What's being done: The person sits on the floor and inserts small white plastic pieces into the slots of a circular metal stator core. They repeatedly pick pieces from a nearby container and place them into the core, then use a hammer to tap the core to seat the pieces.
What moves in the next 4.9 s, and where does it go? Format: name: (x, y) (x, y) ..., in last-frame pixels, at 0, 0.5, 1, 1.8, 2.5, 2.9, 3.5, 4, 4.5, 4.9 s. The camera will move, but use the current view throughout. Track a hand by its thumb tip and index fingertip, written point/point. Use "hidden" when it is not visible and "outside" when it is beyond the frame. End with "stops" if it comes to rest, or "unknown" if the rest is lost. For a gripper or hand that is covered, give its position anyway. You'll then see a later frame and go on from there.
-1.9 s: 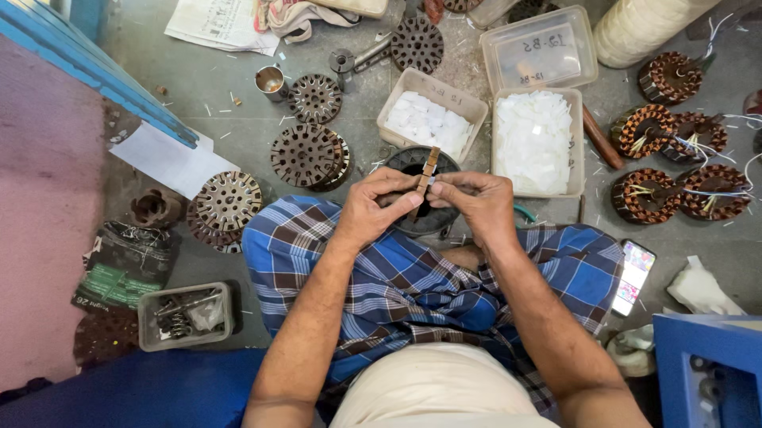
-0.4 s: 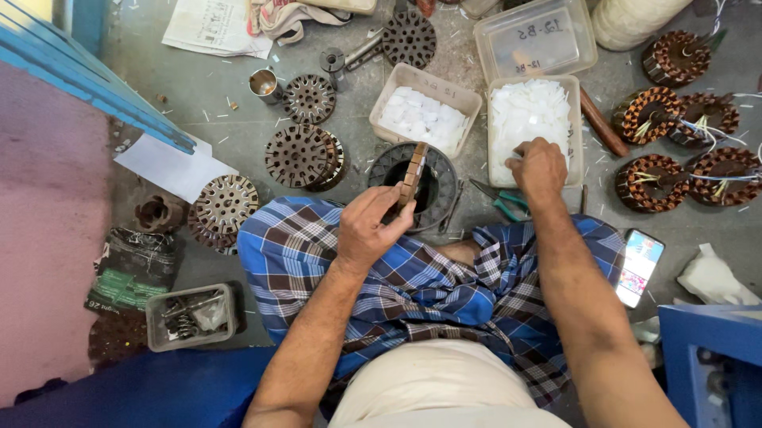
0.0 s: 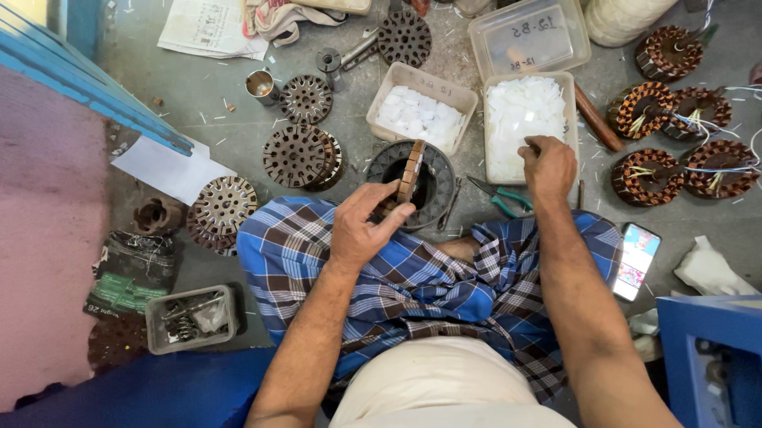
small white plastic piece: hidden (463, 201) (432, 241) (421, 189) (424, 187) (421, 188) hidden hidden hidden hidden
left hand: (411, 208)/(396, 183) (430, 225)/(426, 208) (426, 241)/(424, 237) (413, 212)/(408, 186) (412, 215)/(406, 184) (412, 215)/(406, 190) (411, 215)/(404, 188) (406, 211)/(395, 193) (411, 209)/(397, 190) (394, 200)/(389, 190)
right hand: (521, 149)/(529, 140) (470, 207)/(472, 193) (440, 251)/(436, 234) (429, 193)/(426, 183) (433, 193)/(435, 181) (427, 193)/(426, 185) (422, 200)/(423, 188) (475, 166)/(477, 153) (506, 157)/(512, 151) (517, 160)/(525, 158)

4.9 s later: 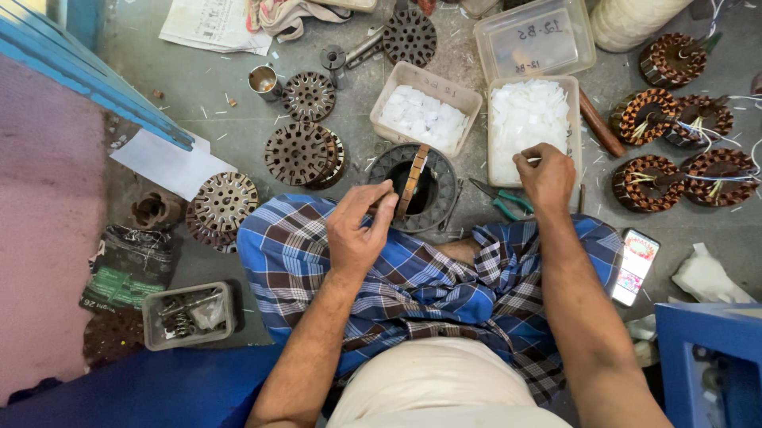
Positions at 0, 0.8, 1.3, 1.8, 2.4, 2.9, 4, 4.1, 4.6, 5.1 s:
round slotted metal stator core: (412, 181) (412, 181) (412, 181) (411, 172) (409, 176) (412, 175) (402, 168) (405, 169) (408, 172) (413, 174)
small white plastic piece: hidden (442, 229) (425, 219) (418, 181) (418, 183) (418, 184) hidden hidden hidden hidden
left hand: (393, 197)/(388, 186) (435, 237)/(436, 226) (416, 221)/(417, 220) (405, 202)/(404, 179) (404, 203)/(405, 181) (405, 205)/(404, 182) (403, 203)/(391, 183) (402, 201)/(392, 183) (406, 204)/(393, 182) (432, 225)/(435, 216)
right hand: (516, 157)/(524, 155) (449, 236)/(454, 228) (431, 228)/(432, 213) (425, 186)/(423, 177) (421, 187)/(423, 176) (425, 189)/(423, 183) (481, 153)/(485, 144) (495, 153)/(503, 138) (512, 147)/(519, 138) (439, 246)/(444, 220)

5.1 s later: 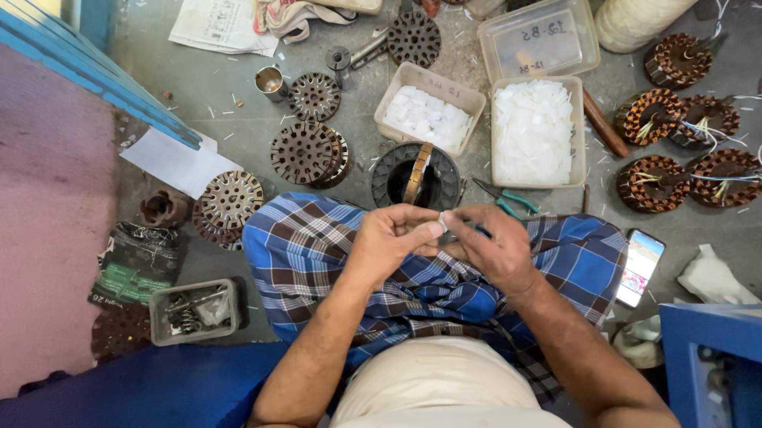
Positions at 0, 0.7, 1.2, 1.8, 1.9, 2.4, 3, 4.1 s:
small white plastic piece: (443, 221) (427, 231) (422, 217) (426, 185) (426, 185) (426, 185) (426, 186) hidden
left hand: (436, 225)/(440, 215) (422, 229)/(420, 226) (414, 217)/(414, 218) (412, 205)/(410, 186) (411, 205)/(410, 185) (410, 206)/(409, 188) (408, 207)/(408, 184) (415, 204)/(409, 178)
right hand: (444, 246)/(449, 219) (433, 240)/(432, 221) (430, 228)/(429, 215) (434, 187)/(435, 181) (433, 189)/(435, 182) (430, 193)/(429, 182) (435, 192)/(437, 175) (461, 214)/(467, 193)

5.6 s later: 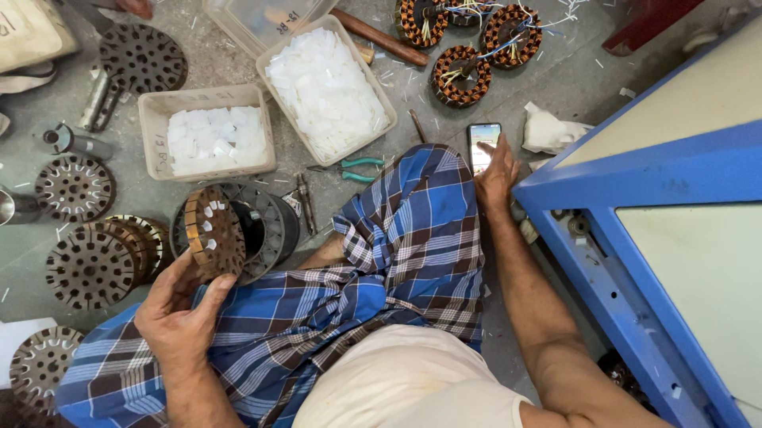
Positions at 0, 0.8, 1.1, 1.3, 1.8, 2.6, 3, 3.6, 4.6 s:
round slotted metal stator core: (215, 233) (196, 240) (193, 238) (190, 242) (188, 246) (179, 251) (179, 251) (179, 250) (185, 242)
small white plastic piece: hidden hidden hidden hidden hidden (258, 282) (267, 290) (226, 248) (210, 230)
left hand: (229, 277)/(194, 249) (225, 281)/(188, 259) (224, 276)/(201, 273) (213, 272)/(198, 277) (207, 285)/(180, 279) (248, 299)/(243, 286) (257, 301)/(255, 308) (210, 279)/(172, 278) (209, 269)/(183, 258)
right hand: (485, 169)/(502, 131) (366, 157)/(365, 129) (316, 131)/(312, 114) (316, 134)/(318, 119) (318, 116)/(318, 107) (276, 280)/(266, 266) (276, 287)/(277, 280) (239, 251)/(231, 238) (215, 237)/(216, 222)

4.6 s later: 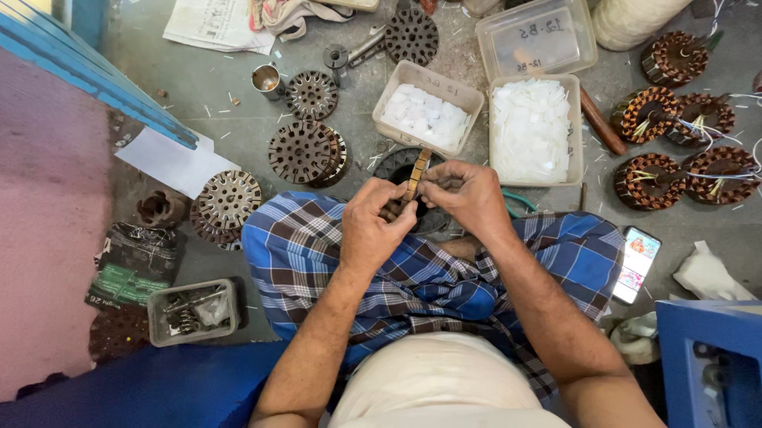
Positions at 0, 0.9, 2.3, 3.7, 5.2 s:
round slotted metal stator core: (417, 177) (418, 181) (384, 189) (422, 167) (414, 168)
left hand: (415, 206)/(406, 187) (416, 203)/(409, 181) (346, 200)/(355, 197) (415, 205)/(407, 193) (409, 202)/(396, 183)
right hand: (423, 188)/(427, 178) (426, 188)/(428, 181) (680, 246)/(726, 233) (646, 209)/(686, 183) (527, 137)/(535, 131)

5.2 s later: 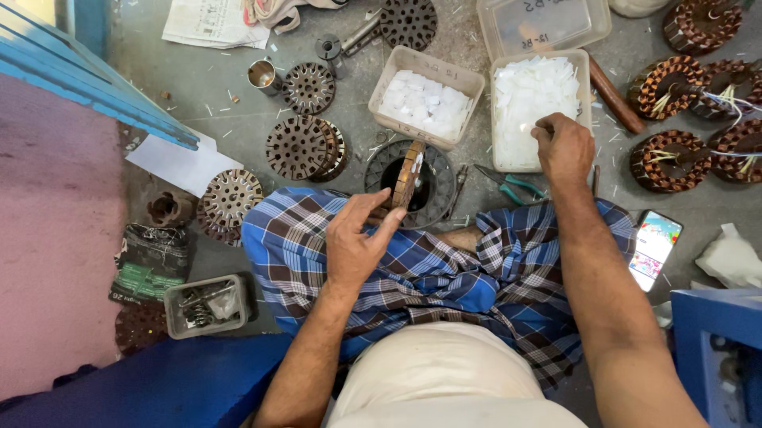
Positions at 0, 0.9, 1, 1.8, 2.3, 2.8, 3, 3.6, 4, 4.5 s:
small white plastic piece: hidden hidden hidden (442, 239) (439, 254) (425, 207) (417, 182) (419, 178) stops
left hand: (402, 211)/(389, 192) (387, 205)/(380, 190) (384, 206)/(379, 191) (435, 246)/(438, 231) (436, 256)/(433, 250) (411, 217)/(400, 204) (413, 208)/(402, 182) (410, 209)/(402, 180) (411, 208)/(406, 176) (408, 206)/(401, 173)
right hand: (533, 131)/(542, 124) (525, 140)/(532, 137) (530, 131)/(541, 129) (449, 248)/(449, 231) (447, 255)/(445, 248) (433, 215)/(432, 202) (425, 189)/(425, 179) (422, 187)/(424, 174) (427, 186)/(426, 177) (419, 182)/(422, 173)

